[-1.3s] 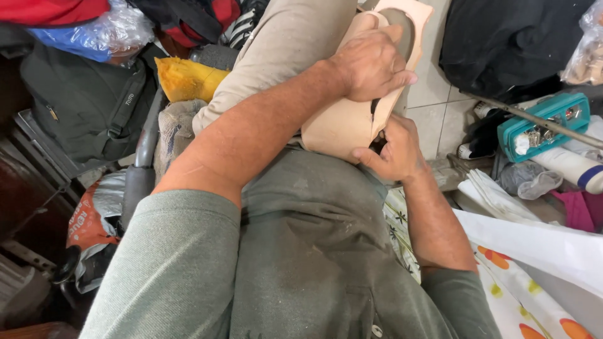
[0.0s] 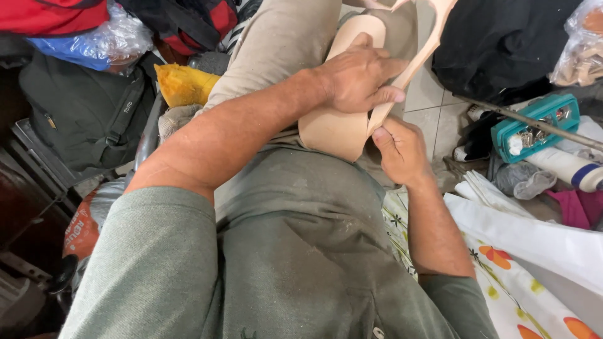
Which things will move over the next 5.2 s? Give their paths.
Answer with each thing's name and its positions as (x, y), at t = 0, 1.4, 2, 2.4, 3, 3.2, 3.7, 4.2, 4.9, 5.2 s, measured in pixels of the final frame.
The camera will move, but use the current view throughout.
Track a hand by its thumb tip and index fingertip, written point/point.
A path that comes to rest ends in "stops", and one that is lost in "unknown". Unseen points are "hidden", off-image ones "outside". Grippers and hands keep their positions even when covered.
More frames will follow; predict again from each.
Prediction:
tan leather insole piece: (343, 105) (340, 107) (336, 108) (338, 109) (336, 106) (336, 108) (335, 110) (335, 100) outside outside
tan leather offcut with cut-out holes: (435, 34) (423, 34) (419, 36) (422, 37) (418, 37) (418, 35) (417, 38) (405, 39) outside outside
small metal knife: hidden (378, 131) (366, 140) (367, 147) (369, 138) (369, 136) (362, 144) (421, 171) (461, 68) outside
left hand: (404, 98)/(401, 76) (405, 78)/(380, 81) (402, 82)/(373, 81) (403, 87)/(374, 84) (400, 81)/(375, 80) (401, 80)/(372, 81) (400, 82)/(373, 82) (402, 55)/(377, 59) outside outside
right hand: (378, 127)/(383, 141) (354, 141)/(377, 130) (339, 156)/(367, 139) (343, 157)/(376, 154) (343, 153)/(368, 136) (366, 144)/(366, 137) (368, 127)/(368, 139) (437, 185)/(409, 157) (438, 61)/(443, 57) outside

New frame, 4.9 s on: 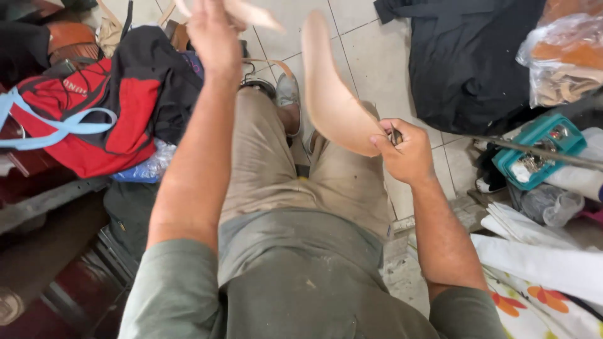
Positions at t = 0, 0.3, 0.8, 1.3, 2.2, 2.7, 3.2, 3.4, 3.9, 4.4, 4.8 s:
tan leather insole piece: (330, 99) (368, 42) outside hidden hidden hidden hidden hidden hidden hidden hidden
tan leather offcut with cut-out holes: (236, 9) (210, 13) outside outside stops
small metal knife: (395, 137) (420, 68) outside hidden hidden hidden hidden hidden hidden hidden hidden
left hand: outside/(231, 15) outside/(216, 13) outside unknown
right hand: (375, 136)/(380, 132) (396, 74)/(401, 66) outside unknown

